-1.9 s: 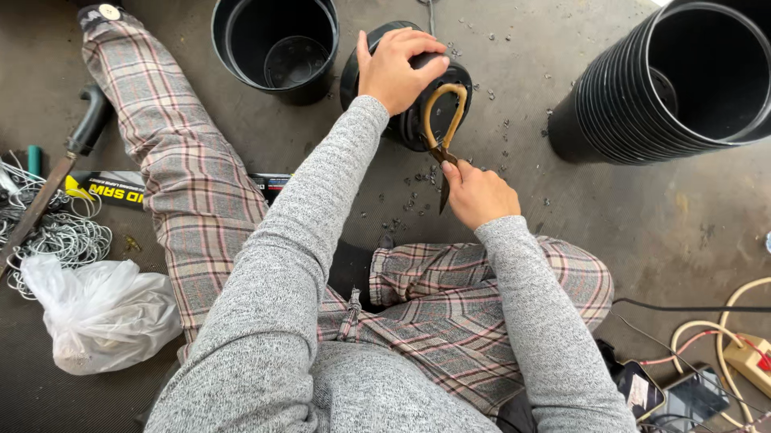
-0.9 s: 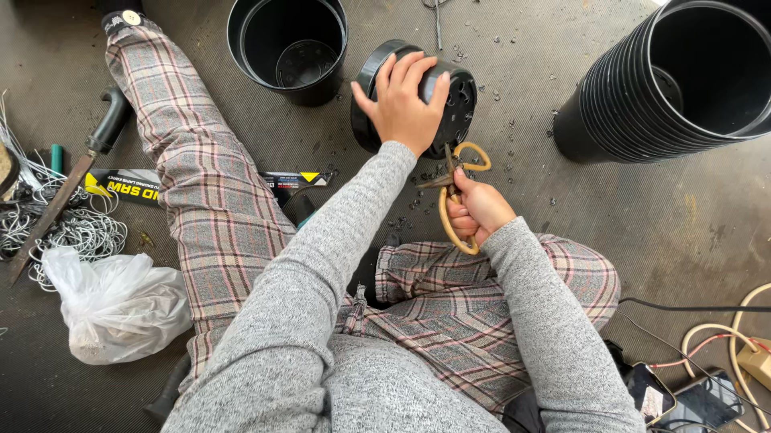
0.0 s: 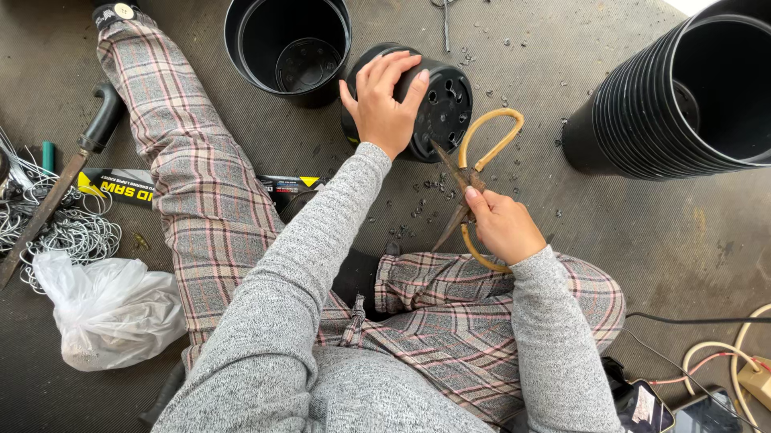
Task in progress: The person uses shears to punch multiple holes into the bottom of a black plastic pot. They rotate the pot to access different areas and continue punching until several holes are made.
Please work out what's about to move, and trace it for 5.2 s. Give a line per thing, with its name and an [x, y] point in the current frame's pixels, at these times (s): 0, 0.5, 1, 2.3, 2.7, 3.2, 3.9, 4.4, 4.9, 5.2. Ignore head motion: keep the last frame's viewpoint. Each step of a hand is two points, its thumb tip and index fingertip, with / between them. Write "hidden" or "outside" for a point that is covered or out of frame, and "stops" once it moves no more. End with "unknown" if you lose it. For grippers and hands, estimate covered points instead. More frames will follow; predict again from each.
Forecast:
black plastic pot: [408, 103] [412, 107] [419, 110] [399, 109] [399, 119] [394, 131] [386, 120] [407, 98] [410, 101] [422, 112]
shears with tan loop handles: [469, 184] [471, 187] [462, 187] [456, 169] [458, 182] [456, 186] [452, 190] [468, 191] stops
left hand: [426, 76]/[419, 61] [436, 89]/[427, 70] [452, 98]/[442, 76] [424, 83]/[419, 67] [423, 102]/[413, 81] [409, 135]/[395, 106] [392, 105]/[383, 80] [434, 60]/[434, 51] [439, 72]/[439, 60] [459, 110]/[456, 87]
right hand: [472, 190]/[480, 223] [471, 192]/[482, 219] [464, 190]/[457, 217] [460, 177]/[468, 195] [457, 180]/[452, 209] [459, 183]/[453, 210] [457, 180]/[449, 211] [470, 194]/[474, 223] [474, 196]/[481, 221] [471, 199]/[481, 218]

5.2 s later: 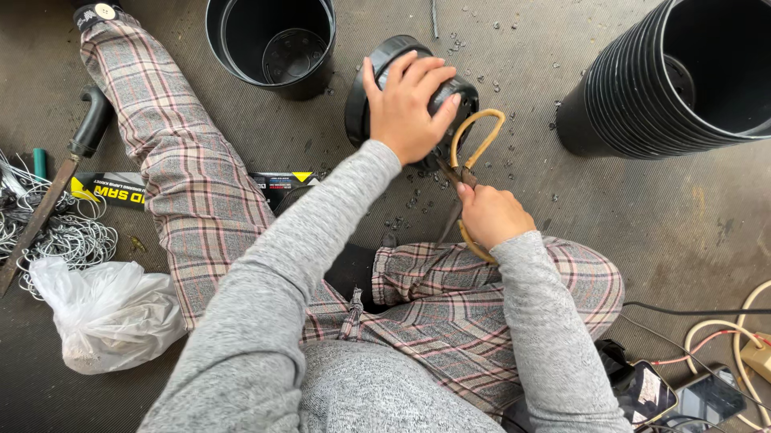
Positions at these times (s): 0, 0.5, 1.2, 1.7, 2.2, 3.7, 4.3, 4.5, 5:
black plastic pot: [413, 101] [392, 102] [391, 105] [393, 117] [393, 127] [388, 129] [382, 141] stops
shears with tan loop handles: [463, 180] [449, 180] [468, 144] [463, 157] [460, 166] [457, 163] [451, 155] [445, 167] [458, 167]
left hand: [451, 97]/[447, 74] [412, 85]/[401, 57] [416, 71]/[420, 59] [422, 95]/[421, 84] [415, 113]/[409, 95] [406, 123]/[401, 99] [387, 95]/[388, 92] [387, 102]/[388, 96] [370, 100]/[377, 93]
right hand: [467, 187]/[478, 207] [454, 169]/[450, 198] [469, 148]/[484, 159] [463, 161]/[464, 185] [459, 160]/[450, 189] [459, 160]/[451, 191] [453, 168]/[460, 178] [442, 172]/[446, 197] [463, 169]/[457, 201]

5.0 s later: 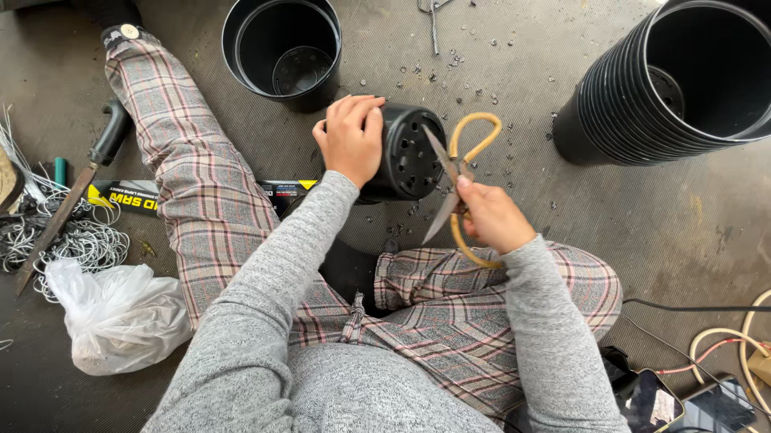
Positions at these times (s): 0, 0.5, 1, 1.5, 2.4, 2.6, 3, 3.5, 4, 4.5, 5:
black plastic pot: [387, 149] [380, 150] [389, 140] [384, 149] [386, 150] [380, 149] [383, 151] [381, 151] [382, 154] [384, 134] [411, 124]
shears with tan loop handles: [459, 177] [464, 171] [468, 154] [448, 168] [444, 194] [467, 173] [451, 171] [445, 175] [454, 176] [459, 162] [449, 171]
left hand: [374, 113]/[381, 106] [361, 111]/[372, 104] [390, 134]/[378, 111] [389, 116]/[382, 104] [379, 125]/[373, 108] [360, 113]/[363, 102] [366, 119]/[369, 106] [368, 118]/[371, 105] [369, 129]/[369, 113] [363, 106]/[344, 76] [413, 99]/[419, 85]
right hand: [464, 179]/[458, 210] [467, 177]/[478, 198] [468, 161]/[481, 174] [449, 177]/[458, 199] [452, 182]/[445, 215] [468, 167]/[462, 199] [448, 175]/[456, 192] [445, 181]/[453, 196] [455, 182]/[458, 198] [460, 170]/[476, 179] [448, 173]/[455, 197]

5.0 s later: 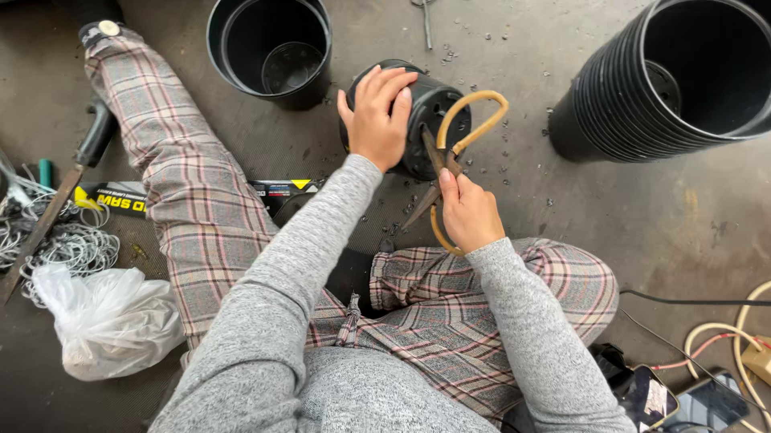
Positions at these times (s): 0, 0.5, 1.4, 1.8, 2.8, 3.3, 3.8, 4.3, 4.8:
black plastic pot: [405, 120] [404, 123] [404, 124] [417, 124] [414, 123] [420, 128] [424, 130] [415, 122] [406, 111]
shears with tan loop handles: [445, 168] [437, 189] [475, 159] [489, 159] [470, 169] [497, 166] [501, 178] [497, 171] [482, 138]
left hand: [407, 95]/[412, 80] [400, 105]/[401, 83] [406, 112]/[405, 87] [429, 109]/[436, 90] [423, 104]/[428, 84] [443, 122]/[448, 100] [448, 131]/[453, 108] [421, 105]/[427, 83] [415, 130]/[395, 100]
right hand: [443, 171]/[451, 194] [442, 182]/[434, 212] [478, 169]/[489, 174] [490, 167]/[505, 174] [471, 179]/[477, 204] [502, 177]/[519, 183] [502, 188]/[512, 205] [500, 181]/[511, 188] [484, 151]/[496, 161]

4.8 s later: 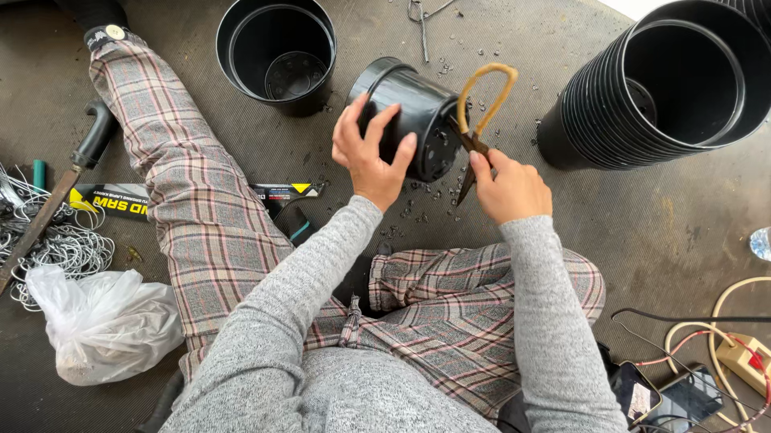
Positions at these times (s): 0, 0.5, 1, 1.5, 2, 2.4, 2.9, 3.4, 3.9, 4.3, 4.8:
black plastic pot: [404, 119] [399, 125] [400, 130] [391, 126] [388, 125] [391, 128] [392, 123] [386, 124] [385, 125] [385, 125] [389, 132]
shears with tan loop handles: [475, 147] [457, 158] [451, 174] [445, 191] [464, 167] [453, 171] [459, 169] [467, 175] [461, 186] [460, 195] [470, 180]
left hand: [411, 137]/[393, 109] [417, 95]/[412, 84] [412, 111]/[411, 94] [390, 100]/[391, 85] [378, 94]/[384, 81] [382, 100]/[391, 90] [385, 92]/[393, 81] [367, 91]/[376, 81] [365, 92]/[375, 83] [363, 93]/[373, 83] [371, 118]/[374, 103]
right hand: [476, 159]/[487, 169] [454, 164]/[462, 181] [453, 177]/[449, 205] [453, 179]/[455, 214] [465, 174]/[470, 191] [448, 176]/[451, 195] [458, 176]/[464, 195] [470, 181]/[475, 196] [464, 193]/[472, 212] [464, 203]/[470, 210] [472, 187]/[480, 207]

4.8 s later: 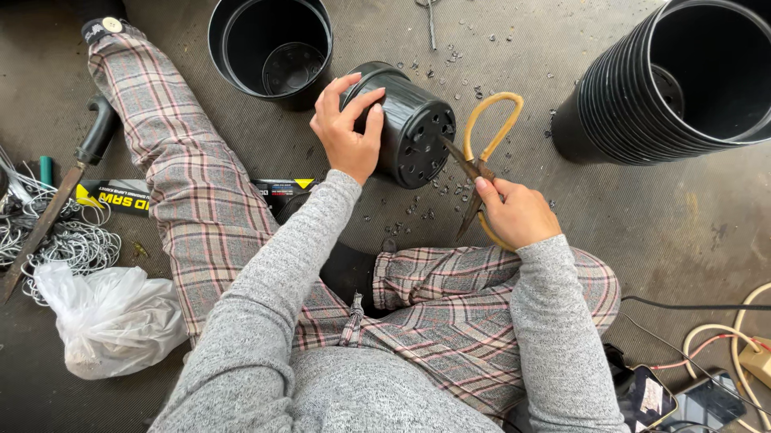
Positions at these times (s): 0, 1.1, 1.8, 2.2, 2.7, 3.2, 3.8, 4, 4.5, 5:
black plastic pot: [395, 124] [394, 122] [397, 107] [394, 128] [399, 139] [403, 148] [385, 134] [384, 142] outside [724, 50]
shears with tan loop handles: [479, 173] [485, 166] [477, 161] [479, 154] [470, 169] [467, 181] [508, 159] [484, 167] [477, 202] [476, 170]
left hand: [376, 109]/[380, 94] [378, 102]/[381, 89] [373, 125]/[363, 108] [405, 87]/[403, 65] [420, 118]/[416, 103] [426, 135]/[422, 115] [369, 102]/[341, 81] [359, 102]/[335, 82] [723, 90]/[767, 81] [399, 142]/[404, 104]
right hand: [482, 181]/[490, 202] [487, 174]/[493, 194] [482, 171]/[490, 183] [482, 163]/[491, 173] [471, 173]/[471, 205] [473, 173]/[473, 202] [504, 165]/[505, 185] [485, 170]/[491, 185] [474, 178]/[487, 188] [470, 169]/[485, 185]

